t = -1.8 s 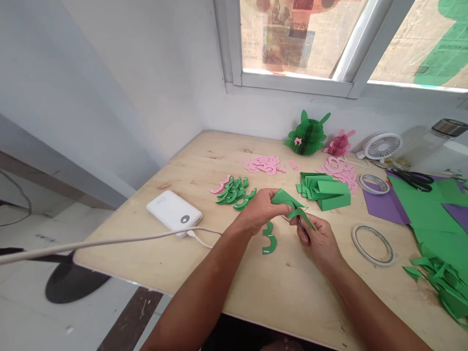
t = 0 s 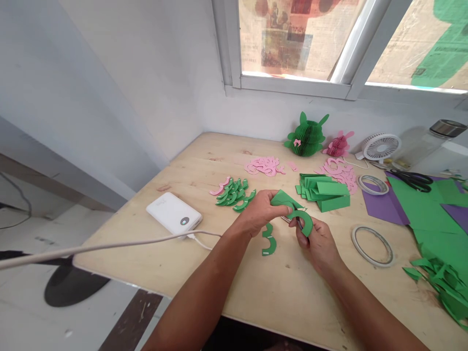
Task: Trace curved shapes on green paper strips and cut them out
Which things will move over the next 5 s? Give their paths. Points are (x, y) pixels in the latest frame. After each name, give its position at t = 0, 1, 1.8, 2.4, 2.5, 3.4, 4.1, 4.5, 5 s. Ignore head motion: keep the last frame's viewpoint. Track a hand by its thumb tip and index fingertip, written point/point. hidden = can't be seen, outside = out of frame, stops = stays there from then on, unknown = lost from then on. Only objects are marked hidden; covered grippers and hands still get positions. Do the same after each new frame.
small dark scissors: (300, 223) (301, 221) (300, 221) (301, 221) (301, 220) (300, 222) (300, 223) (300, 222) (299, 213)
left hand: (292, 212)/(292, 212) (295, 206)/(294, 210) (294, 207)/(292, 210) (295, 207)/(293, 209) (295, 205)/(293, 208) (295, 207)/(293, 210) (294, 207)/(291, 210) (295, 205)/(292, 207) (296, 203)/(296, 206)

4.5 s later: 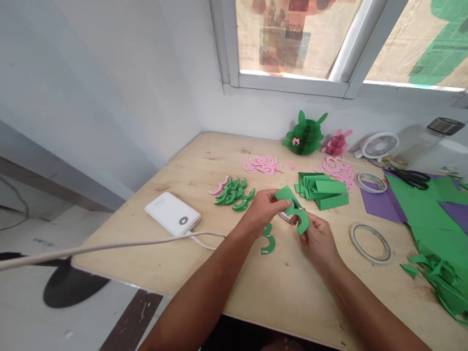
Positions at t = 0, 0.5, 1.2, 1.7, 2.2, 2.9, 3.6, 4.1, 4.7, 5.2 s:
small dark scissors: (299, 220) (298, 212) stops
right hand: (297, 211)/(293, 226) (298, 210)/(297, 231) (299, 210)/(297, 229) (300, 209)/(294, 229) (299, 209)/(293, 227) (299, 209)/(305, 234) (300, 210)/(302, 233) (300, 210)/(304, 234) (299, 210)/(302, 235) (299, 210)/(295, 229)

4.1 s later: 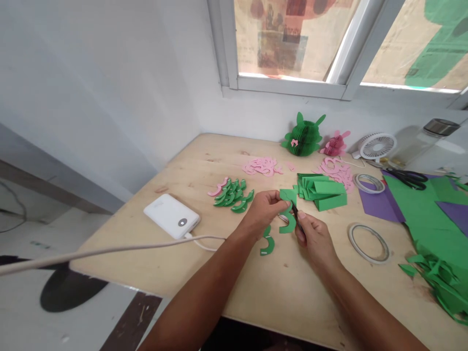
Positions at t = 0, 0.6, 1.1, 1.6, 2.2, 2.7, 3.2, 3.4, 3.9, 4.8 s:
left hand: (294, 205)/(292, 206) (293, 206)/(291, 207) (292, 204)/(288, 206) stops
right hand: (298, 210)/(302, 235) (297, 210)/(301, 236) (297, 211)/(294, 230) (296, 212)/(289, 228) stops

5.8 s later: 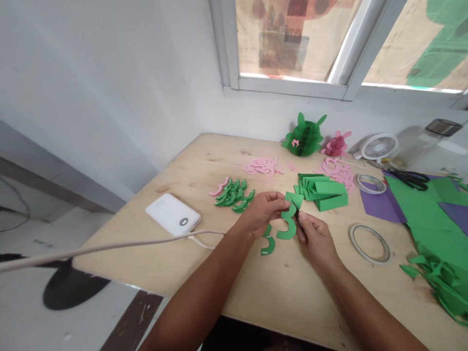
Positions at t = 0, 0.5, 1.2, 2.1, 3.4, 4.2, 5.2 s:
green paper strip with curved cutout: (290, 214) (292, 215) (289, 214) (288, 214) (293, 216) (298, 217) (299, 218)
right hand: (299, 211)/(303, 236) (300, 211)/(304, 235) (298, 211)/(296, 230) (297, 211)/(292, 227) (301, 211)/(302, 233) (303, 210)/(297, 225) (304, 209)/(300, 228)

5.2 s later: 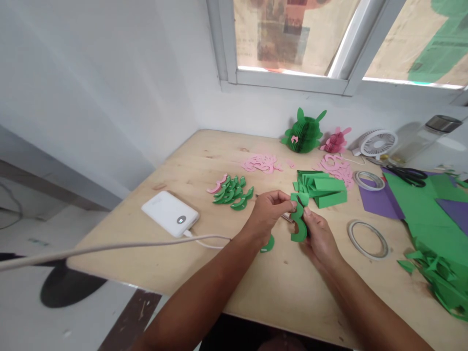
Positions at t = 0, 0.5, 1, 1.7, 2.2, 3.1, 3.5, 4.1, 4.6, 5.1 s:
small dark scissors: (303, 216) (305, 214) (306, 214) (304, 206) stops

